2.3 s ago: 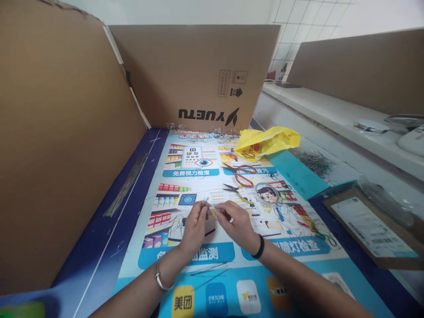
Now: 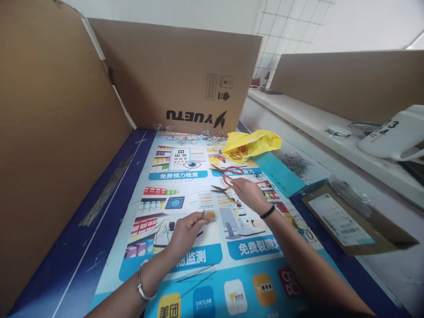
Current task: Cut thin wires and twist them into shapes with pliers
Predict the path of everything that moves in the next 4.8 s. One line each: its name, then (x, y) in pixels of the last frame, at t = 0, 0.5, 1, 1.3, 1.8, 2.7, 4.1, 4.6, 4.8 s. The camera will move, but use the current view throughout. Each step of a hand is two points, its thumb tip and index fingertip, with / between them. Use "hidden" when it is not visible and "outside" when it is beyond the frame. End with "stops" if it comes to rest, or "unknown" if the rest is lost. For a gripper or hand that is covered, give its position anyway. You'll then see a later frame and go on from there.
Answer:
red-handled scissors: (228, 173) (224, 174) (229, 191) (234, 220) (257, 242) (326, 179) (310, 180) (298, 184) (285, 198)
bundle of short dark wires: (202, 216) (203, 210) (202, 214) (205, 210) (224, 213) hidden hidden hidden (253, 169)
left hand: (205, 220)/(210, 222) (204, 217)/(208, 220) (204, 218)/(209, 220) (205, 216)/(210, 219) (220, 223)/(226, 229) (307, 161)/(304, 155) (305, 163)/(301, 159) (281, 155)/(280, 157) (251, 171)/(250, 177)
right hand: (232, 185)/(229, 184) (232, 178)/(226, 171) (227, 196)/(221, 184) (232, 221)/(226, 207) (238, 233)/(234, 226) (298, 173)/(304, 176) (293, 169)/(297, 178) (284, 173)/(283, 180) (265, 198)/(266, 194)

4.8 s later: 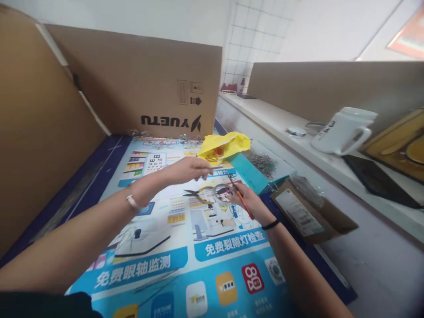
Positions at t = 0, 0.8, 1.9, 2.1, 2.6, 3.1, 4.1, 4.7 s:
red-handled scissors: (240, 196) (188, 207) (193, 210) stops
bundle of short dark wires: (212, 170) (147, 233) (166, 265) (159, 277) stops
left hand: (208, 172)/(210, 178) (133, 247)/(141, 245) (152, 275)/(154, 276) (123, 238)/(130, 235) (118, 238)/(118, 243) (114, 234)/(112, 247) (117, 235)/(110, 236) (130, 231)/(115, 232)
right hand: (228, 197)/(230, 194) (188, 212)/(187, 204) (166, 267)/(170, 274) (166, 263)/(165, 269) (168, 261)/(171, 264) (170, 256)/(171, 258) (173, 253)/(170, 254) (173, 251)/(169, 254)

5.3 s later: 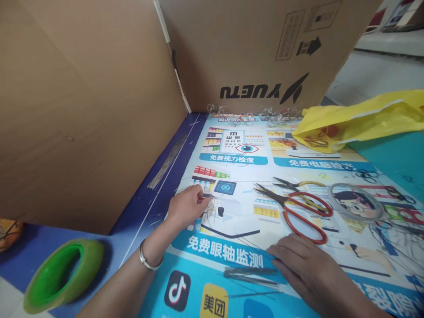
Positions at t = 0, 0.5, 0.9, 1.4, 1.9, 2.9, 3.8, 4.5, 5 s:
thin silver wire: (212, 206) (211, 206) (211, 206) (237, 230) (228, 222) (228, 212) (232, 201) (248, 196) (250, 198)
left hand: (207, 199)/(199, 201) (209, 208)/(203, 203) (208, 210)/(203, 203) (233, 232)/(234, 233) (220, 226)/(225, 223) (209, 235)/(220, 230) (214, 209)/(222, 200) (241, 203)/(239, 205) (243, 205)/(242, 208)
right hand: (278, 257)/(268, 256) (277, 257)/(267, 256) (284, 255)/(275, 259) (291, 263)/(280, 266) (295, 251)/(289, 260) (251, 215)/(243, 210) (251, 207)/(245, 209) (258, 203)/(251, 204) (258, 207)/(250, 206)

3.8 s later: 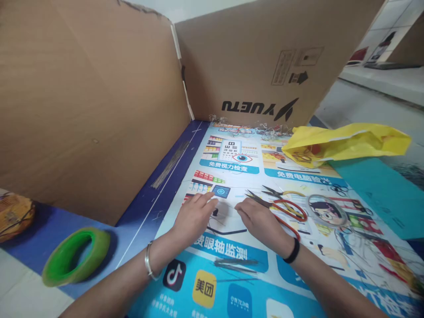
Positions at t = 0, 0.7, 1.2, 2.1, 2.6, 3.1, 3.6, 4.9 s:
thin silver wire: (226, 203) (240, 200) (240, 202) (241, 203) (240, 201) (241, 202) (235, 199) (242, 209)
left hand: (210, 209)/(217, 202) (233, 206)/(232, 207) (235, 208)/(234, 210) (230, 207)/(233, 210) (237, 203)/(239, 203) (242, 202)/(239, 202) (229, 201)/(234, 204) (230, 209)/(231, 216)
right hand: (241, 209)/(236, 211) (247, 207)/(241, 207) (247, 210)/(240, 209) (248, 206)/(241, 211) (242, 205)/(242, 204) (241, 204)/(244, 205) (247, 238)/(249, 242) (258, 218)/(258, 224)

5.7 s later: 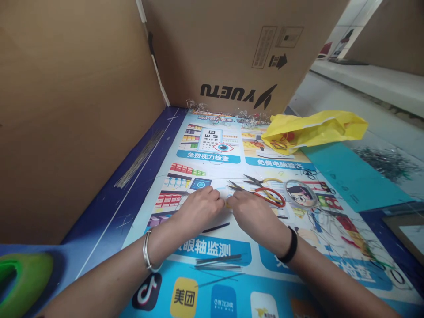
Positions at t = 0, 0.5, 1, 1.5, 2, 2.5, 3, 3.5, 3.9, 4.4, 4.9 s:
thin silver wire: (225, 201) (225, 200) (225, 199) (223, 195) (222, 194) (222, 195) (221, 195) (221, 197) (218, 195) (219, 183) (223, 183)
left hand: (216, 206)/(216, 209) (215, 207)/(217, 209) (213, 204)/(216, 205) (219, 196)/(220, 197) (222, 194)/(220, 196) (220, 195)/(222, 197) (217, 195)/(219, 200) (217, 197)/(219, 201) (216, 186)/(215, 190) (213, 181)/(210, 186) (213, 181)/(212, 187)
right hand: (239, 206)/(234, 210) (233, 205)/(230, 209) (232, 200)/(227, 206) (225, 196)/(225, 197) (224, 195)/(226, 197) (223, 198)/(223, 199) (225, 201)/(224, 202) (223, 202)/(220, 202) (224, 202)/(223, 207) (270, 184)/(261, 186) (270, 182)/(264, 185)

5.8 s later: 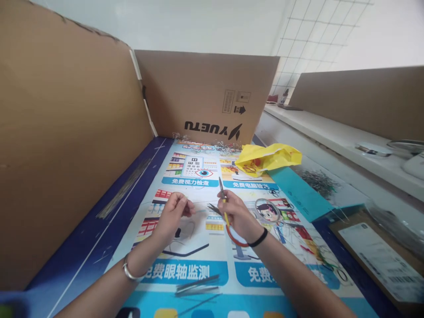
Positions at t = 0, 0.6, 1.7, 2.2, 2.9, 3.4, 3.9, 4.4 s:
yellow-handled pliers: (224, 201) (216, 204) (214, 206) (214, 206) (215, 210) (215, 210) (214, 211) (217, 203)
left hand: (188, 198)/(187, 202) (193, 187)/(192, 193) (196, 196)/(196, 198) (197, 193)/(195, 197) (200, 194)/(198, 199) stops
right hand: (220, 204)/(220, 196) (214, 205)/(214, 199) (217, 206)/(213, 199) (217, 206)/(213, 200) (213, 214)/(217, 214) (213, 211)/(214, 211) (212, 213)/(213, 214) (216, 204)/(216, 199)

